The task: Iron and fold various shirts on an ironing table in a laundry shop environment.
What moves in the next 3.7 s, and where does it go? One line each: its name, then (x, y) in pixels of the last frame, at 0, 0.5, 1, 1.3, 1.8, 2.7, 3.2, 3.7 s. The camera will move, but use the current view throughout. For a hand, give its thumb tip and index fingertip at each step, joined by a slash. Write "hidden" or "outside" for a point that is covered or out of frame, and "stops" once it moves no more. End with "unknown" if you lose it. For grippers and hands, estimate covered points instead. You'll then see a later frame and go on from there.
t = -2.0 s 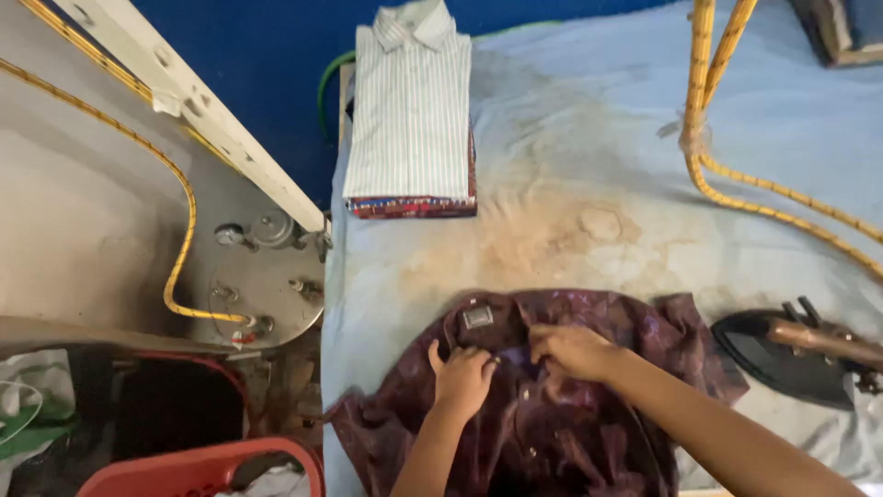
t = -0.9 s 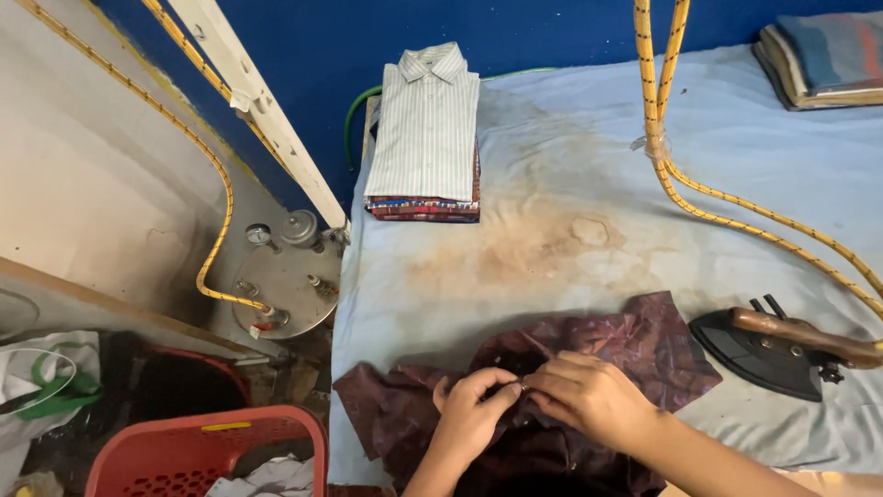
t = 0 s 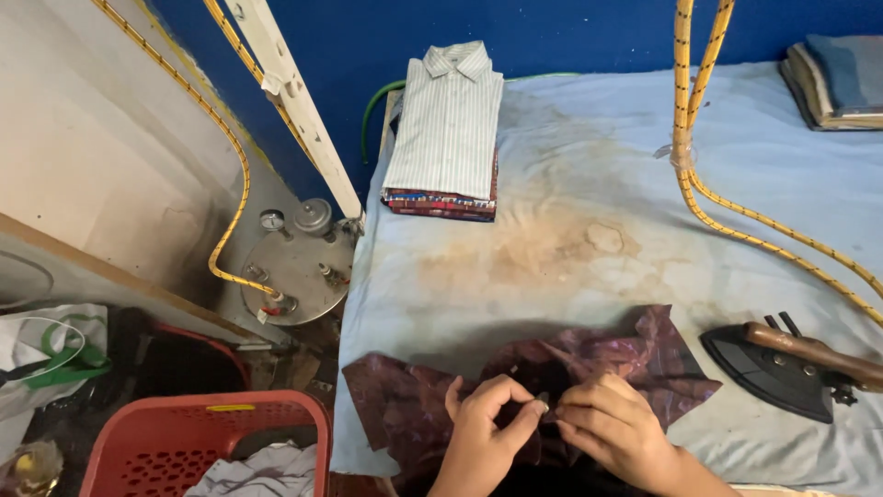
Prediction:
maroon patterned shirt: (531, 411) (528, 409) (527, 406) (531, 408) (528, 412) (520, 405) (514, 418) (516, 420)
left hand: (540, 408)/(531, 412) (536, 409)/(525, 416) (566, 441)/(533, 411) (548, 421)/(533, 416) (551, 430)/(543, 435) (451, 424)/(460, 404) (448, 424)/(448, 392) (416, 421)/(430, 390)
right hand: (558, 429)/(562, 412) (548, 433)/(546, 413) (560, 433)/(553, 407) (563, 435)/(557, 415) (562, 432)/(558, 411) (598, 398)/(584, 378) (583, 416)/(572, 388) (597, 461)/(574, 425)

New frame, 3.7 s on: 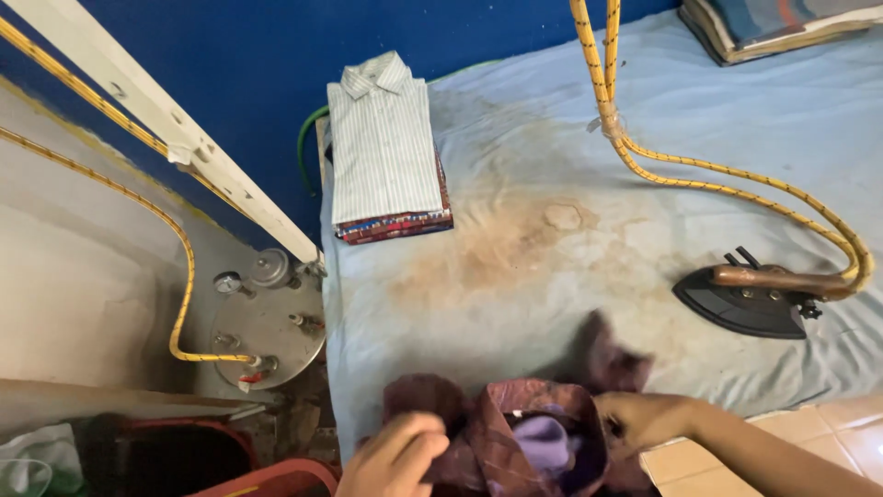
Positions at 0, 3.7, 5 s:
maroon patterned shirt: (524, 442) (537, 374) (552, 309)
left hand: (424, 476)/(431, 442) outside (389, 280)/(357, 272)
right hand: (612, 458)/(581, 427) (790, 470)/(783, 459) (633, 207)/(650, 195)

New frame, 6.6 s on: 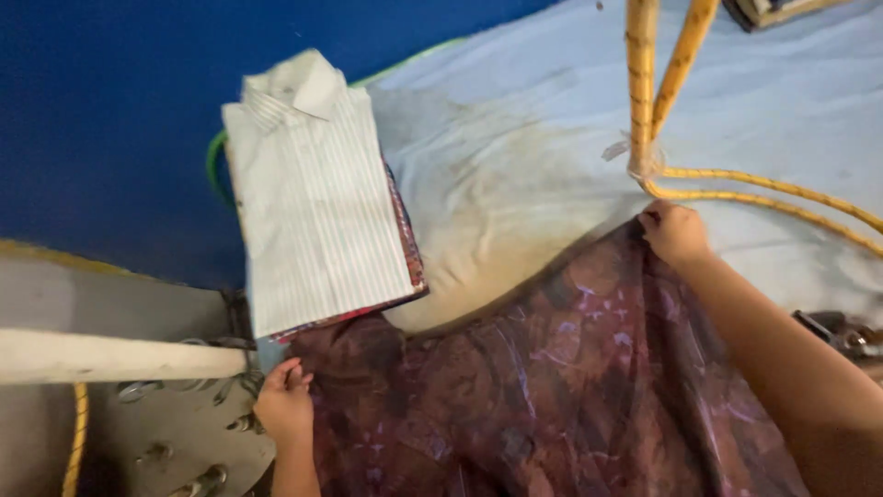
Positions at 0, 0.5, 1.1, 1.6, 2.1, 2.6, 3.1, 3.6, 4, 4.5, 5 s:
maroon patterned shirt: (531, 407) (529, 430) (529, 430) (528, 476) (538, 494) outside outside outside outside outside outside
black steam iron with wooden handle: (844, 340) (786, 347) (804, 284) (810, 300) stops
right hand: (640, 218)/(648, 214) (784, 383)/(782, 322) (839, 318)/outside (778, 495)/(781, 482) (775, 476)/(766, 459) (753, 485)/(748, 466) (743, 425)/(746, 418) outside (797, 447)/(800, 439) (754, 440)/(751, 413) (726, 419)/(740, 406)

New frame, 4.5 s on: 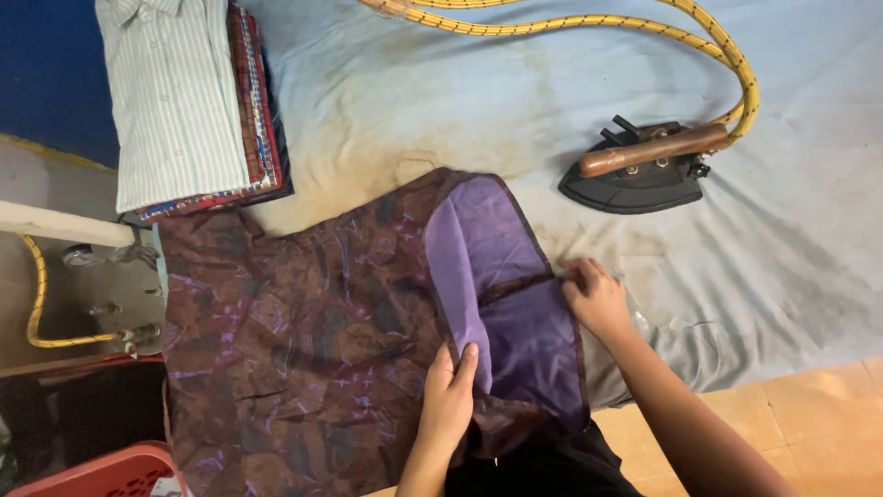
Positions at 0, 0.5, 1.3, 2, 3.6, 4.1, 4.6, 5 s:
maroon patterned shirt: (359, 345) (356, 346) (361, 348) (413, 333) (418, 282) (417, 302) stops
left hand: (472, 345)/(474, 330) (472, 346)/(476, 334) (529, 330)/(528, 317) outside (188, 293)/(184, 301) unknown
right hand: (563, 290)/(567, 268) (535, 272)/(557, 262) (557, 264)/(566, 254) (601, 436)/(607, 398) (512, 96)/(522, 95) (487, 231)/(494, 198) (497, 289)/(519, 258) (475, 288)/(478, 251)

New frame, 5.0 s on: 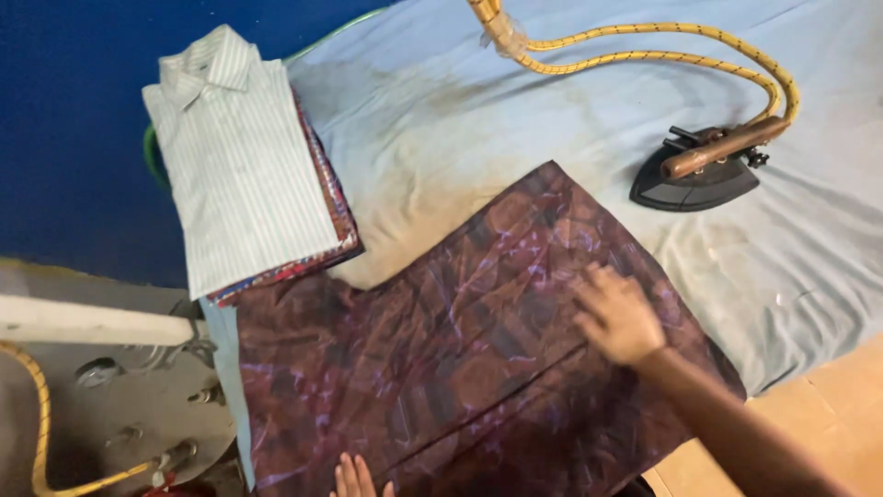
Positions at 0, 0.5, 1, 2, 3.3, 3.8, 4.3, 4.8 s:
maroon patterned shirt: (476, 366) (476, 366) (509, 354) (494, 364) (494, 364) (494, 364) (494, 364) (521, 355)
black steam iron with wooden handle: (700, 168) (700, 168) (701, 191) (347, 404) (538, 321) (495, 346) (698, 181) (700, 188)
left hand: (389, 481)/(355, 460) (378, 462)/(351, 445) outside outside outside unknown
right hand: (578, 320)/(575, 283) (688, 222)/(683, 185) (703, 199)/(669, 179) (331, 401)/(311, 384) (563, 316)/(527, 308) (511, 353)/(478, 339) (700, 173)/(717, 106) (603, 195)/(599, 178)

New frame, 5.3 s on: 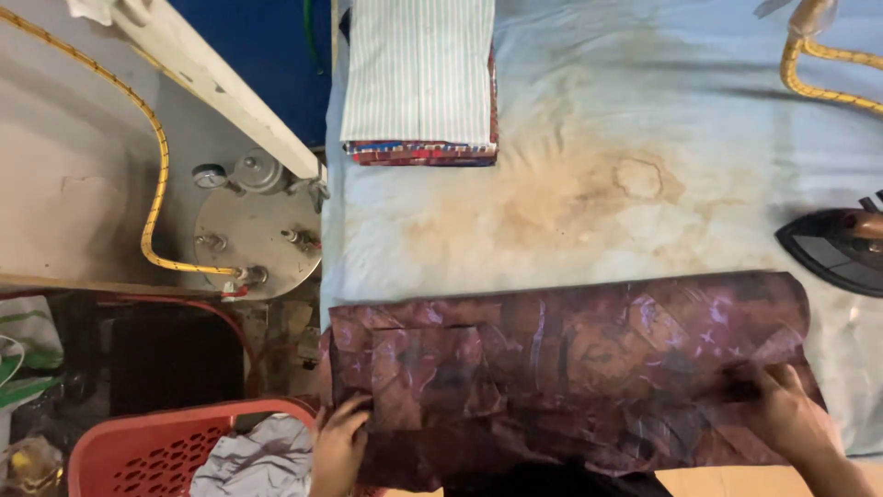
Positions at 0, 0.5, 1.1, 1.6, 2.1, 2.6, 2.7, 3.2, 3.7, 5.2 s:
maroon patterned shirt: (566, 380) (577, 379) (554, 363) (566, 358) (573, 384) (579, 362) (569, 358) (575, 371) stops
black steam iron with wooden handle: (842, 248) (842, 248) (842, 248) (842, 248) (842, 248) (842, 248) (842, 248) (842, 248) (842, 248) (444, 417)
left hand: (362, 430)/(365, 414) (381, 372)/(386, 356) (359, 473)/(352, 467) outside outside (381, 406)/(360, 399) (379, 405)/(364, 401) (455, 424)/(445, 393) (367, 453)/(333, 429) outside/(294, 490)
right hand: (732, 403)/(738, 372) (494, 365)/(482, 351) (774, 478)/(823, 472) outside/(777, 474) outside/(868, 453) (792, 445)/(788, 394) (781, 434)/(765, 382) (752, 411)/(762, 371) (846, 341)/outside (440, 446)/(411, 411)

